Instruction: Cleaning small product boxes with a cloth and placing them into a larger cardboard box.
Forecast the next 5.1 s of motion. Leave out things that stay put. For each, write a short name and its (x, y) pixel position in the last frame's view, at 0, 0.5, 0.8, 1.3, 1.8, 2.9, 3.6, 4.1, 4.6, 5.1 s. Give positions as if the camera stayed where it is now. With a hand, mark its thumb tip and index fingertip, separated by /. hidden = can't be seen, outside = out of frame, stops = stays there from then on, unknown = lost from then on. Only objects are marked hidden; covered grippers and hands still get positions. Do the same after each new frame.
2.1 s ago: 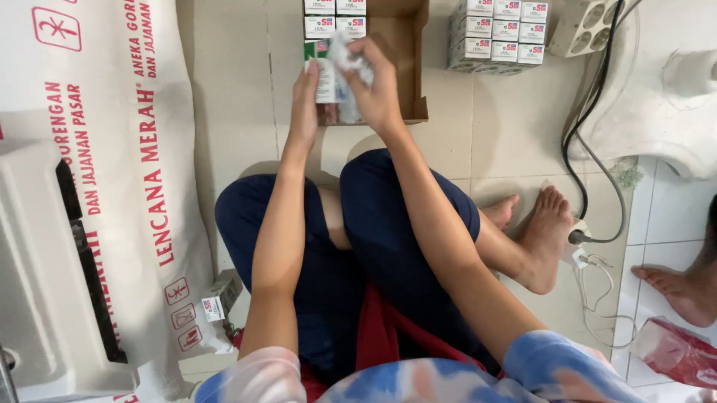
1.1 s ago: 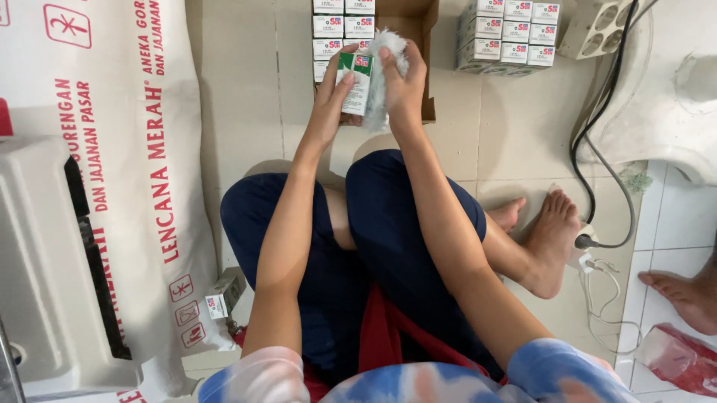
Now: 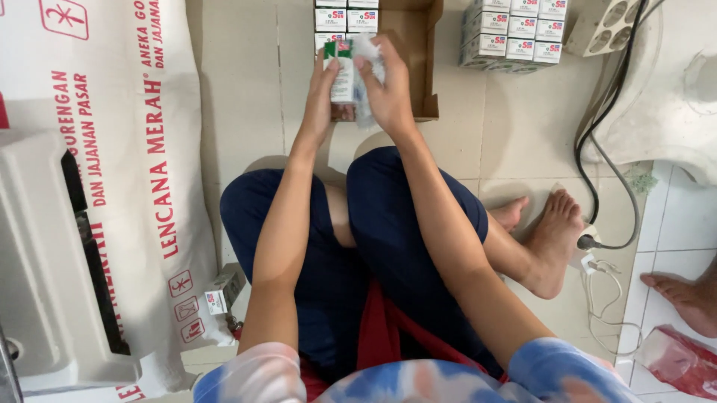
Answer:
small green and white product box: (339, 71) (352, 75) (338, 70) (351, 77) (361, 83) (346, 74) (322, 64) (319, 64) (323, 67) (326, 72)
white cleaning cloth: (365, 69) (383, 64) (365, 80) (380, 66) (388, 59) (373, 67) (348, 92) (349, 91) (354, 92) (357, 90)
left hand: (337, 60)/(346, 49) (348, 66)/(338, 42) (334, 58)/(345, 47) (349, 66)/(358, 51) (360, 72)/(370, 54) (342, 65)/(339, 43) (314, 54)/(326, 44) (312, 54)/(324, 46) (317, 60)/(326, 48) (320, 63)/(329, 58)
right hand: (358, 56)/(361, 56) (380, 41)/(382, 48) (355, 61)/(353, 50) (381, 43)/(383, 52) (389, 40)/(392, 50) (368, 46)/(368, 48) (332, 86)/(333, 72) (334, 78)/(336, 72) stops

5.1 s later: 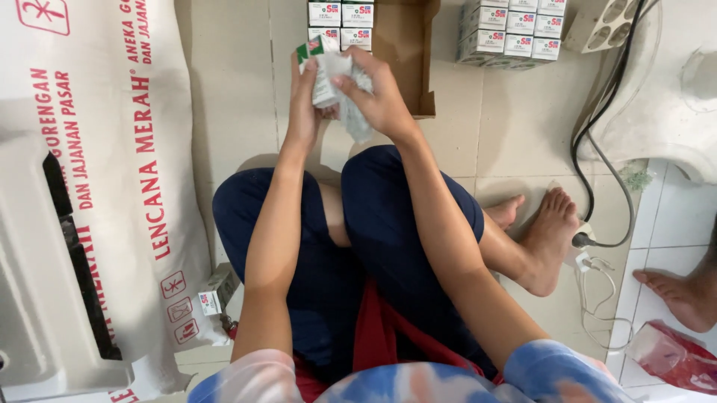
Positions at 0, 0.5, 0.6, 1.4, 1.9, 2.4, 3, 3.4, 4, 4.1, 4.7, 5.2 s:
small green and white product box: (320, 71) (322, 72) (338, 78) (310, 56) (318, 60) (322, 63) (346, 78) (329, 73) (353, 81) (341, 71) (316, 55) (310, 53)
white cleaning cloth: (352, 90) (354, 86) (367, 72) (349, 88) (353, 83) (354, 82) (375, 65) (357, 82) (382, 67) (367, 77) (348, 89) (344, 101)
left hand: (314, 62)/(324, 56) (317, 62)/(324, 49) (337, 67)/(339, 51) (309, 52)/(301, 33) (317, 54)/(313, 36) (323, 58)/(320, 40) (354, 74)/(351, 47) (336, 65)/(337, 51) (361, 74)/(358, 51) (351, 63)/(343, 43) (319, 50)/(312, 29) (309, 49)/(306, 37)
right hand: (333, 75)/(336, 72) (338, 66)/(340, 65) (353, 53)/(356, 55) (332, 72)/(328, 64) (338, 63)/(335, 58) (340, 62)/(340, 63) (369, 43)/(370, 50) (344, 59)/(343, 54) (378, 41)/(386, 57) (355, 56)/(353, 50) (335, 70)/(334, 62) (324, 91)/(322, 86)

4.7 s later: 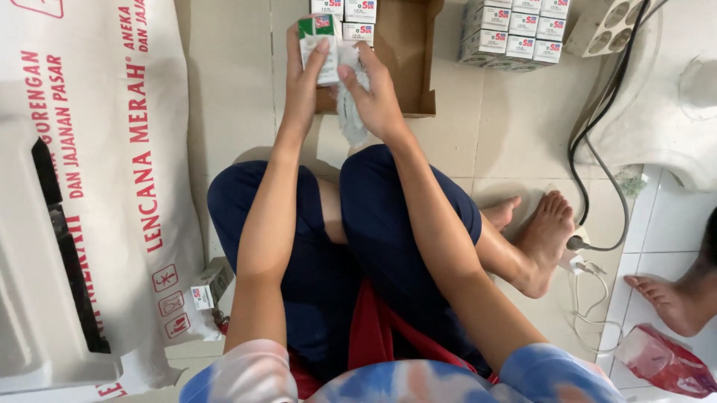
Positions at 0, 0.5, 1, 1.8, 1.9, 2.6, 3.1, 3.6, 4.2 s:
small green and white product box: (320, 49) (315, 46) (340, 51) (339, 66) (343, 72) (341, 73) (341, 71) (331, 61) (322, 55)
white cleaning cloth: (352, 85) (347, 97) (340, 66) (335, 63) (350, 57) (354, 56) (363, 53) (318, 74) (332, 71)
left hand: (324, 44)/(318, 23) (314, 42)/(311, 30) (331, 44)/(336, 16) (335, 59)/(336, 33) (330, 52)/(340, 30) (328, 48)/(347, 35) (326, 48)/(345, 33) (332, 49)/(335, 35) (301, 39)/(324, 24)
right hand: (339, 64)/(338, 57) (328, 85)/(325, 81) (339, 85)/(331, 70) (333, 75)/(335, 63) (350, 55)/(349, 27) (356, 54)/(355, 54) (359, 50)/(360, 56) (327, 88)/(322, 87) (339, 84)/(331, 80)

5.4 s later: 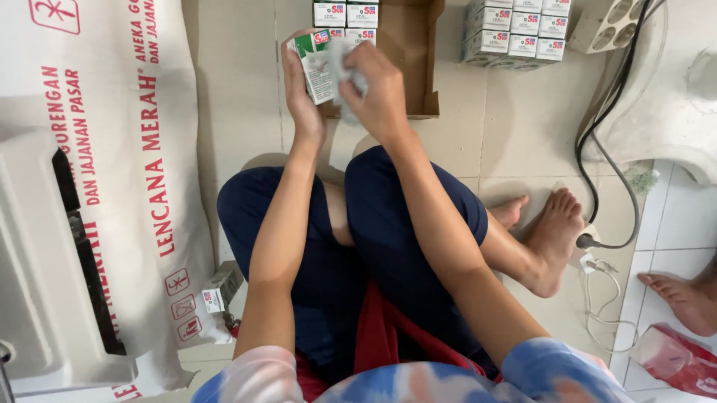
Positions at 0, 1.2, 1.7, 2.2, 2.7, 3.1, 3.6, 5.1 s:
small green and white product box: (317, 67) (319, 64) (314, 71) (317, 64) (326, 80) (333, 80) (337, 79) (331, 82)
white cleaning cloth: (346, 74) (307, 87) (338, 73) (312, 78) (330, 80) (349, 64) (342, 58) (345, 56)
left hand: (290, 54)/(312, 36) (309, 69)/(308, 50) (292, 55)/(314, 40) (293, 55)/(313, 63) (309, 70)/(328, 50) (311, 60)/(333, 46) (322, 59)/(342, 47) (313, 62)/(329, 49)
right hand: (348, 81)/(347, 72) (313, 104)/(304, 99) (343, 79)/(342, 71) (317, 93)/(313, 87) (332, 84)/(328, 78) (358, 64)/(356, 63) (347, 72)/(341, 67) (342, 60)/(345, 69)

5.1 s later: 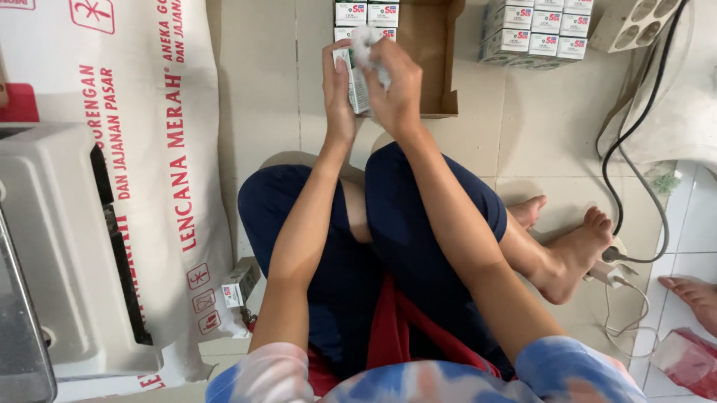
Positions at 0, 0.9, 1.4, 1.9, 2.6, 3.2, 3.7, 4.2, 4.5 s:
small green and white product box: (356, 81) (363, 82) (366, 83) (366, 82) (366, 80) (374, 80) (356, 80) stops
white cleaning cloth: (370, 54) (358, 58) (376, 48) (362, 55) (377, 52) (394, 45) (354, 69) (368, 53) (360, 59)
left hand: (340, 61)/(354, 47) (349, 68)/(348, 40) (350, 67)/(364, 48) (355, 62)/(364, 43) (353, 58)/(369, 49) (358, 60)/(376, 48) (352, 63)/(367, 52) (349, 62)/(364, 47) (349, 62)/(362, 48)
right hand: (367, 58)/(369, 67) (358, 70)/(359, 75) (369, 51)/(378, 63) (368, 70)/(361, 74) (369, 53)/(372, 64) (384, 40)/(397, 59) (362, 82)/(353, 82) (371, 64)/(373, 70) (358, 70)/(359, 77)

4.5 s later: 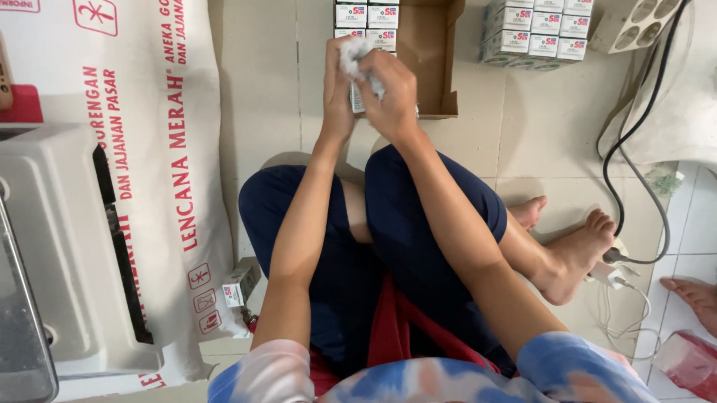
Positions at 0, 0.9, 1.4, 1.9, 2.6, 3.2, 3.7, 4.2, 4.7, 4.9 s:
small green and white product box: (357, 81) (375, 127) (403, 206) (404, 202) (413, 169) (405, 170) (401, 168) (402, 160) (401, 163) (400, 168)
white cleaning cloth: (358, 59) (388, 97) (411, 186) (414, 181) (428, 151) (416, 153) (412, 156) (400, 159) (398, 165) (412, 156)
left hand: (347, 62)/(360, 48) (360, 103)/(377, 93) (390, 187)/(411, 173) (392, 183)/(412, 169) (402, 151)/(423, 135) (393, 153)/(413, 138) (388, 150)/(411, 138) (383, 146)/(406, 135) (382, 146)/(405, 134) (385, 152)/(408, 139)
right hand: (356, 70)/(358, 77) (383, 106)/(388, 117) (413, 191)/(407, 201) (414, 182)/(411, 201) (427, 153)/(423, 172) (415, 157)/(414, 179) (409, 159)/(407, 176) (402, 161)/(397, 175) (394, 173)/(390, 179) (409, 159)/(410, 178)

